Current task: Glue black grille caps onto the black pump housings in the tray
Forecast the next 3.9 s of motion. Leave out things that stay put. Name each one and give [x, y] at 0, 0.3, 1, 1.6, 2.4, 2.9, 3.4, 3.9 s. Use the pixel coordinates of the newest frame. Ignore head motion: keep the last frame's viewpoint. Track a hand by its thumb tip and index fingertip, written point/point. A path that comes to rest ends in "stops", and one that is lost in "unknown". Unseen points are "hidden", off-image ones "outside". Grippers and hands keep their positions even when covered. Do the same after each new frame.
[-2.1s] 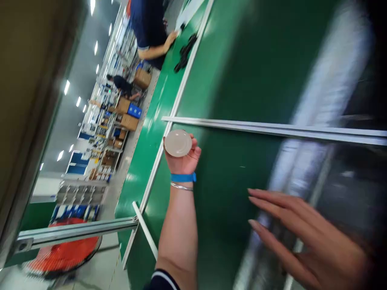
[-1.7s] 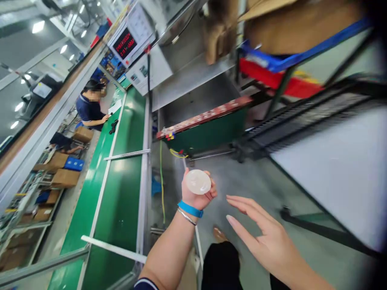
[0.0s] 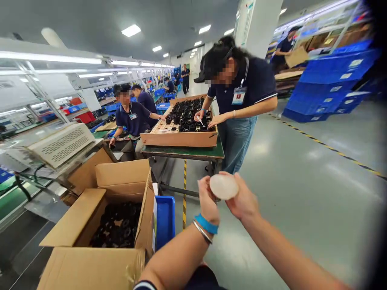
translucent white plastic bottle: [223, 187] [204, 139] [196, 117] [191, 119] [183, 118] [187, 121] [192, 123] [185, 123]
left hand: [198, 180]/[208, 177] [204, 137]/[195, 134] [177, 118]/[176, 117] [182, 124]/[184, 126] [183, 127]/[183, 132] [181, 129]/[182, 131] [181, 127]/[183, 128] [177, 127]/[179, 128]
right hand: [229, 171]/[216, 175] [207, 132]/[201, 137] [194, 119]/[196, 115] [189, 121]/[192, 116] [182, 122]/[183, 114] unknown

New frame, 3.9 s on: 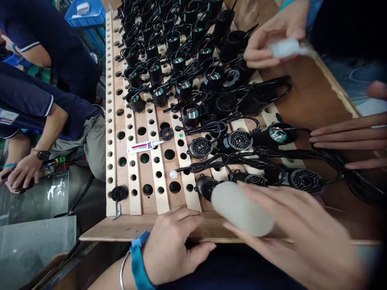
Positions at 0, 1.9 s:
left hand: [215, 246]/[211, 222] [152, 202]/[145, 186]
right hand: [230, 209]/[231, 186] [198, 196]/[187, 184]

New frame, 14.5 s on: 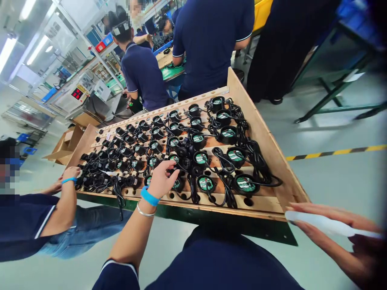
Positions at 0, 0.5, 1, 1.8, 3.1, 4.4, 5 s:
small glue bottle with long nozzle: [327, 225] [329, 167] [331, 111] [221, 123] [243, 167] stops
left hand: [177, 170]/[177, 162] [241, 231]/[236, 216] [338, 279]/[323, 258] [293, 207]/[288, 204] [294, 204]/[311, 204] [295, 203]/[308, 201] [296, 193]/[299, 190]

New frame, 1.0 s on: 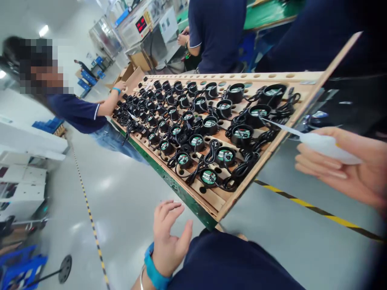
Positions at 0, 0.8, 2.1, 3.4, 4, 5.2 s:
small glue bottle with long nozzle: [327, 147] [220, 109] [211, 156] [211, 154] [212, 155] [208, 142]
left hand: [189, 220]/[189, 209] [222, 199]/[221, 196] [225, 199]/[237, 207] [225, 198]/[236, 204] [231, 193]/[238, 195] [227, 198]/[223, 193]
right hand: [313, 130]/[314, 149] [217, 100]/[223, 112] [206, 164]/[215, 163] [207, 164]/[215, 159] [206, 164]/[217, 161] [201, 149]/[213, 150]

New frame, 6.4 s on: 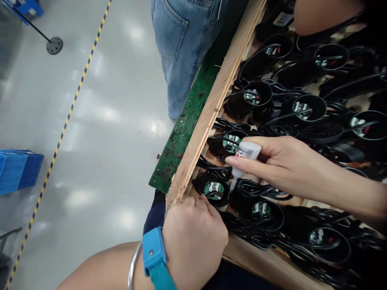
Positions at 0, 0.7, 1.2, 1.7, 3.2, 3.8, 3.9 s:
small glue bottle with long nozzle: [246, 157] [240, 159] [345, 159] hidden hidden hidden hidden
black grille cap: hidden hidden hidden hidden [273, 136] [276, 128] [324, 159]
left hand: [200, 218]/[205, 212] [200, 218]/[205, 210] [194, 213]/[200, 209] [195, 202]/[190, 199] [190, 191]/[191, 187] [188, 191]/[188, 193] [188, 192]/[188, 195]
right hand: [227, 164]/[249, 170] [221, 166]/[250, 172] [334, 142]/[316, 167] unknown

